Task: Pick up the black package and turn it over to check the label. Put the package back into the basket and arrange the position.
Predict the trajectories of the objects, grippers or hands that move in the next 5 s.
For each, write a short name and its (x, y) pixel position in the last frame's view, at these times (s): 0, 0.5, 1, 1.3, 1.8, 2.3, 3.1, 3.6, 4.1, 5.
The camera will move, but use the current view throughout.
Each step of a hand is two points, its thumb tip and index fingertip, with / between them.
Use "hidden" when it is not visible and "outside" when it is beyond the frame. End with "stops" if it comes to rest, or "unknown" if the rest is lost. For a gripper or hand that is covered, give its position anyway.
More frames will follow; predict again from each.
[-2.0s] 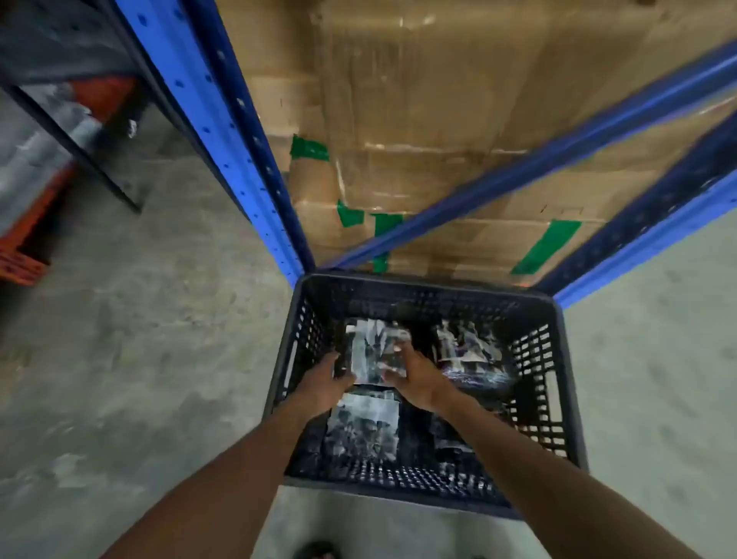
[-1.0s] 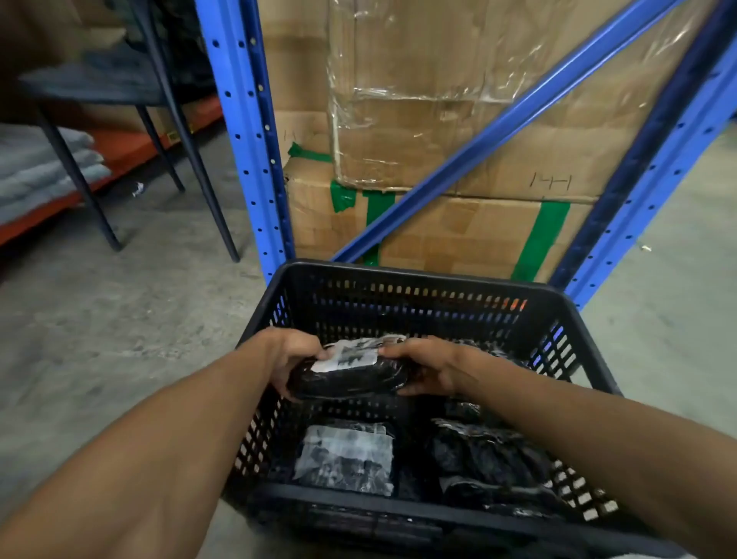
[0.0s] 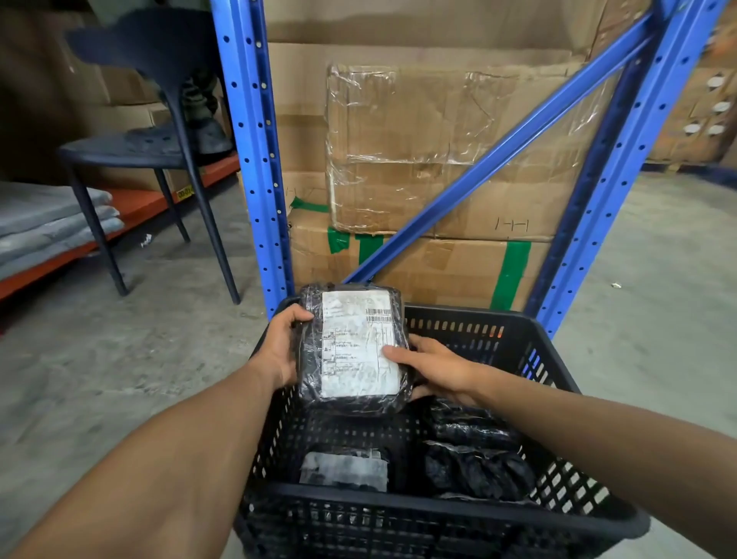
black package with white label: (351, 349) (340, 384) (335, 387) (334, 384) (336, 390) (340, 408) (348, 443) stops
black package with white label: (347, 470) (347, 470) (347, 470) (340, 473) (338, 464) (374, 393) (384, 352) (372, 340) (376, 343) (362, 380)
left hand: (319, 322)/(335, 328) (334, 379)/(330, 390) (331, 379)/(310, 385) (327, 378)/(319, 388) (329, 384)/(326, 394) (329, 402)/(330, 408) (342, 353)/(351, 379) (339, 331)/(351, 324) (349, 321)/(355, 324) (333, 335)/(337, 370)
right hand: (383, 351)/(389, 342) (382, 396)/(369, 412) (348, 477)/(376, 448) (355, 483)/(378, 436) (373, 490)/(366, 442) (396, 389)/(402, 362) (395, 361)/(410, 325) (412, 375)/(418, 315) (407, 338)/(417, 340) (401, 352)/(389, 378)

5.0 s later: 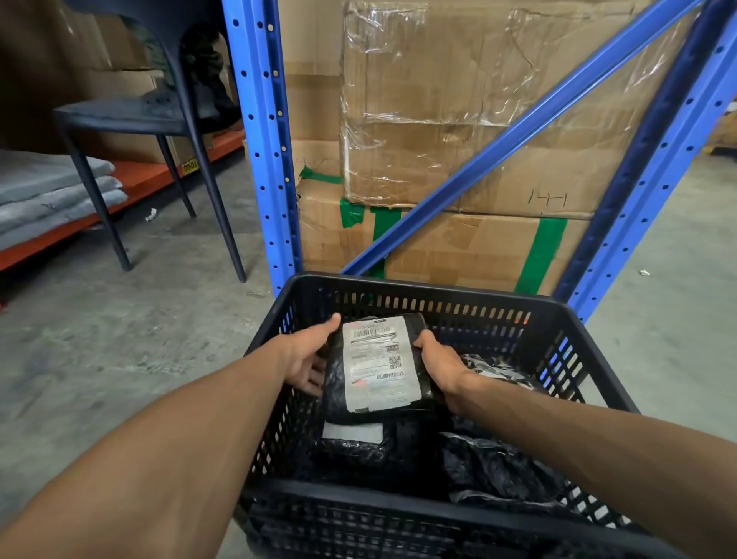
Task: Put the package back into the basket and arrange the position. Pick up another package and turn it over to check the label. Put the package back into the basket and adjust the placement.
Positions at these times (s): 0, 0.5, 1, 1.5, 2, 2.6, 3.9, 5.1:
black package with white label: (379, 368) (353, 382) (354, 386) (385, 415) stops
black package with white label: (497, 373) (497, 373) (497, 373) (496, 383) (510, 353) (478, 329) (364, 370) (396, 378)
black package with white label: (493, 418) (493, 418) (493, 418) (493, 418) (493, 418) (493, 418) (493, 418) (486, 404)
left hand: (344, 316)/(348, 354) (345, 375)/(328, 378) (346, 370)/(327, 359) (436, 375)/(441, 358) (452, 356)/(446, 335) (433, 299)/(418, 300) (337, 340)/(323, 351) (458, 406)/(459, 387)
right hand: (418, 337)/(405, 365) (378, 388)/(383, 383) (395, 392)/(391, 377) (516, 423)/(484, 366) (500, 351)/(497, 338) (477, 295)/(478, 304) (376, 382)/(392, 377) (509, 437)/(499, 401)

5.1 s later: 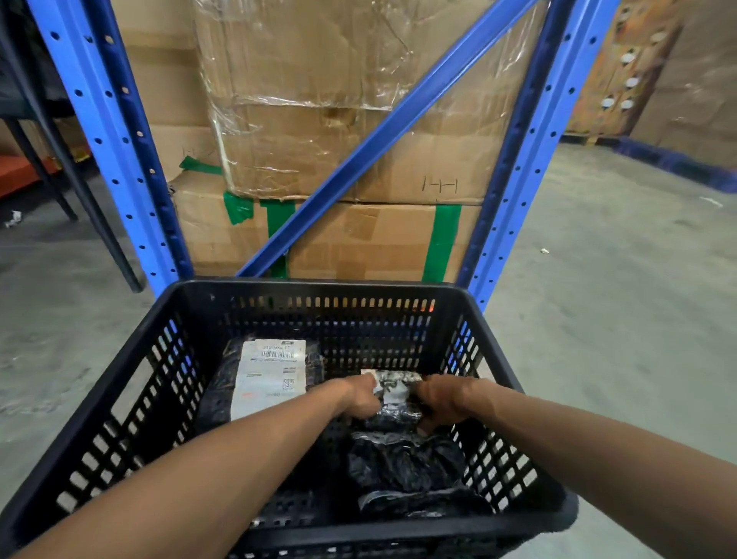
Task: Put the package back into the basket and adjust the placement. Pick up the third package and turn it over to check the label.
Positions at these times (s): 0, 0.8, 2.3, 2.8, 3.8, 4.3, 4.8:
black package with white label: (393, 399) (394, 354) (343, 319) (327, 311) (379, 376) (391, 411) (378, 425)
black package with white label: (405, 462) (405, 462) (393, 457) (388, 422) (452, 294) (421, 309) (411, 332)
left hand: (369, 403)/(373, 382) (381, 313)/(366, 306) (318, 282)/(305, 282) (299, 278)/(287, 283) (366, 337)/(335, 343) (374, 372)/(359, 386) (344, 371)/(352, 386)
right hand: (419, 427)/(412, 391) (424, 293)/(436, 316) (397, 486)/(376, 420) (385, 454)/(360, 381) (449, 281)/(476, 251) (422, 296)/(441, 268) (418, 320)/(428, 289)

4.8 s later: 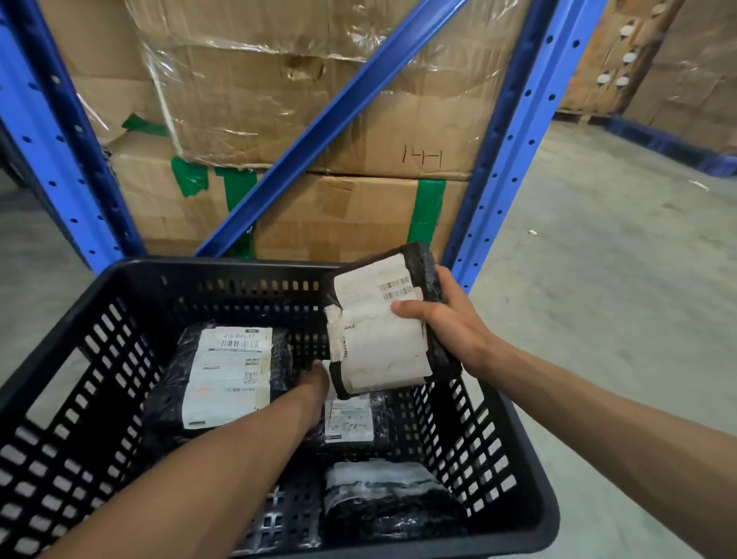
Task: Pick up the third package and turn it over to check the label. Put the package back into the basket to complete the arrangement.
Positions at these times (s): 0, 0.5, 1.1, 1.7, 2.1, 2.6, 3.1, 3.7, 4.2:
black package with white label: (351, 417) (337, 458) stops
black package with white label: (386, 322) (369, 335) (354, 370) (346, 390) (337, 389) (311, 483) stops
black package with white label: (388, 500) (388, 500) (388, 500) (388, 500) (388, 500) (388, 500) (378, 488) (368, 389) (354, 354)
left hand: (318, 359)/(327, 374) (327, 260)/(344, 282) (321, 289)/(296, 301) (330, 366)/(298, 334) (330, 368)/(298, 346) (333, 390)/(335, 395) (345, 492)/(361, 486) (316, 283)/(336, 325) (313, 291)/(315, 312)
right hand: (394, 308)/(406, 273) (419, 280)/(406, 281) (406, 293)/(379, 316) (373, 381)/(376, 360) (368, 392)/(378, 357) (393, 408)/(395, 415) (438, 496)/(411, 482) (412, 318)/(398, 343) (411, 286)/(384, 314)

